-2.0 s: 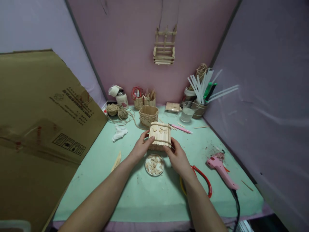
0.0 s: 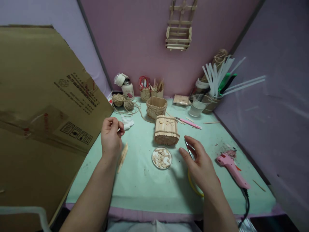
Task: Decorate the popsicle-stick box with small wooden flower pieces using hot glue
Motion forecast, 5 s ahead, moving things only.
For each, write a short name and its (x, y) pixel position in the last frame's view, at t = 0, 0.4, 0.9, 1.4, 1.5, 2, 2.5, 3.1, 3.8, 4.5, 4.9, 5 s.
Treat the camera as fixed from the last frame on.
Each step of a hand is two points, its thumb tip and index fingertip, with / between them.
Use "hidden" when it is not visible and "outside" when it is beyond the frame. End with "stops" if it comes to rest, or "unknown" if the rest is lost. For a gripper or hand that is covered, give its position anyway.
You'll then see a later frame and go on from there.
red and yellow scissors: (192, 154) (192, 154) (192, 154) (192, 154) (192, 154) (190, 165) (187, 172) (163, 156) (155, 157) (137, 180) (134, 179) (133, 180)
trimmed wooden stick: (123, 157) (123, 157) (123, 157) (123, 157) (123, 157) (119, 156) (122, 154) (136, 167) (135, 173) (134, 176) stops
left hand: (120, 118)/(118, 123) (115, 116)/(118, 126) (136, 138)/(135, 140) (124, 142)/(123, 145) (124, 141)/(123, 144) (121, 162)/(122, 165) (127, 153)/(128, 147) (145, 167)/(141, 170) (147, 164)/(145, 167) (145, 159)/(142, 163) (143, 161)/(140, 166) (143, 161)/(140, 166)
right hand: (181, 148)/(183, 137) (165, 155)/(164, 147) (159, 154)/(157, 150) (171, 162)/(174, 158) (186, 169)/(192, 166) (196, 176)/(203, 175) (192, 192)/(194, 184) (156, 162)/(165, 161) (157, 166)/(167, 164) (150, 194)/(156, 197) (148, 194)/(155, 197) (147, 193)/(155, 197)

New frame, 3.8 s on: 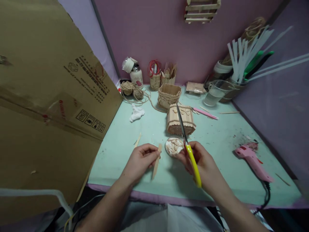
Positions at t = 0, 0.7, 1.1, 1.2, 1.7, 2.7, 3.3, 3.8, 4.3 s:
red and yellow scissors: (187, 146) (171, 168) (168, 168) (167, 168) (167, 168) (165, 167) (167, 167) (178, 169) (219, 157)
trimmed wooden stick: (157, 161) (160, 163) (160, 163) (160, 163) (158, 166) (157, 166) (157, 166) (141, 138) (140, 135)
left hand: (164, 152)/(161, 155) (162, 148)/(158, 151) (160, 149)/(156, 154) (160, 150)/(156, 154) (161, 150)/(158, 154) (160, 150)/(156, 154) (160, 150)/(157, 154) (141, 139)/(143, 141) (138, 136)/(139, 132)
right hand: (176, 154)/(185, 154) (169, 181)/(174, 184) (166, 181)/(173, 184) (166, 180)/(173, 184) (167, 177)/(173, 185) (162, 176)/(171, 185) (159, 173)/(169, 182) (172, 178)/(182, 183) (215, 164)/(222, 167)

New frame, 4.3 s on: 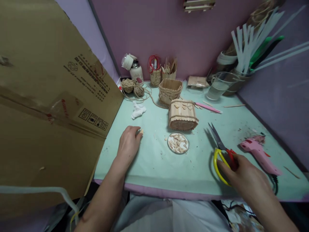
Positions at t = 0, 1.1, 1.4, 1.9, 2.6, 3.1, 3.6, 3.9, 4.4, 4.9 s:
red and yellow scissors: (223, 151) (213, 145) stops
left hand: (140, 133)/(141, 128) (153, 133)/(154, 133) (154, 134)/(154, 133) (158, 133)/(156, 133) (158, 134)/(155, 129) (158, 134)/(155, 128) (158, 134)/(154, 129) (159, 134)/(153, 129) (158, 133)/(153, 129) (160, 135)/(157, 131)
right hand: (218, 158)/(225, 161) (168, 139)/(167, 142) (166, 138)/(166, 142) (161, 132)/(160, 138) (160, 130)/(160, 136) (159, 131)/(159, 136) (160, 129)/(158, 135) (161, 130)/(159, 134) (189, 113)/(186, 115) (196, 102)/(193, 107)

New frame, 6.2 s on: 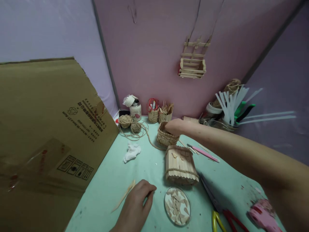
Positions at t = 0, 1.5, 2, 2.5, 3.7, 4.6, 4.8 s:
red and yellow scissors: (218, 209) (218, 209) (218, 209) (225, 219) outside outside outside
full-length popsicle stick: hidden (191, 203) outside outside outside outside outside
left hand: (152, 191)/(157, 191) (146, 185)/(150, 181) outside (166, 230)/(164, 229) outside outside outside

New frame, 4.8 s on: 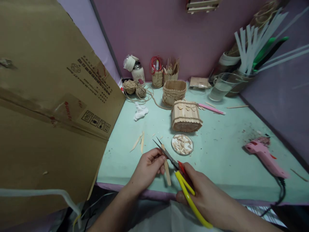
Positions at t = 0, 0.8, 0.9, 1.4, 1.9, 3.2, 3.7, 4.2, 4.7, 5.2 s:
red and yellow scissors: (179, 169) (178, 170) (177, 168) (188, 168) (224, 138) (217, 137) stops
full-length popsicle stick: (166, 166) (166, 171) (165, 169) (152, 156) hidden (138, 134) stops
small wooden petal piece: hidden hidden hidden hidden hidden (174, 141) (183, 138) (184, 136) (181, 136) (181, 136)
left hand: (168, 154)/(167, 160) (168, 154)/(164, 162) (168, 153)/(165, 161) (155, 144)/(154, 148) (154, 118)/(156, 116) (172, 142)/(170, 140) (162, 137)/(165, 138) (187, 136)/(180, 135) (185, 138)/(178, 134) (185, 137)/(177, 134)
right hand: (177, 194)/(180, 180) (171, 180)/(180, 184) (171, 179)/(180, 183) (184, 175)/(191, 182) (221, 149)/(226, 150) (177, 136)/(178, 141) (184, 137)/(183, 140) (186, 134)/(186, 139) (183, 135)/(183, 140) (184, 135)/(183, 140)

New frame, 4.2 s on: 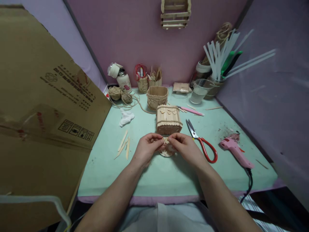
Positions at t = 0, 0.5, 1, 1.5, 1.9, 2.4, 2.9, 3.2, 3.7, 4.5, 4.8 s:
pink hot glue gun: (236, 151) (236, 151) (236, 151) (236, 151) (236, 151) (236, 151) (236, 151) (236, 151) (236, 151) (233, 145) (241, 150)
small wooden petal piece: (166, 140) (163, 140) (163, 140) (169, 139) (178, 140) (182, 146) (175, 141) stops
left hand: (167, 139)/(162, 139) (166, 142)/(160, 138) (166, 140)/(160, 137) (171, 140)/(164, 135) (180, 142)/(173, 136) (184, 145)/(182, 143) (178, 139)/(174, 138) (177, 139)/(173, 138) stops
right hand: (167, 137)/(168, 142) (164, 138)/(166, 143) (165, 139)/(166, 143) (175, 136)/(171, 141) (181, 140)/(179, 144) (190, 146)/(186, 149) (191, 154)/(184, 150) (221, 147)/(217, 150) (188, 156)/(181, 156) (230, 147)/(237, 146) (240, 157)/(227, 156)

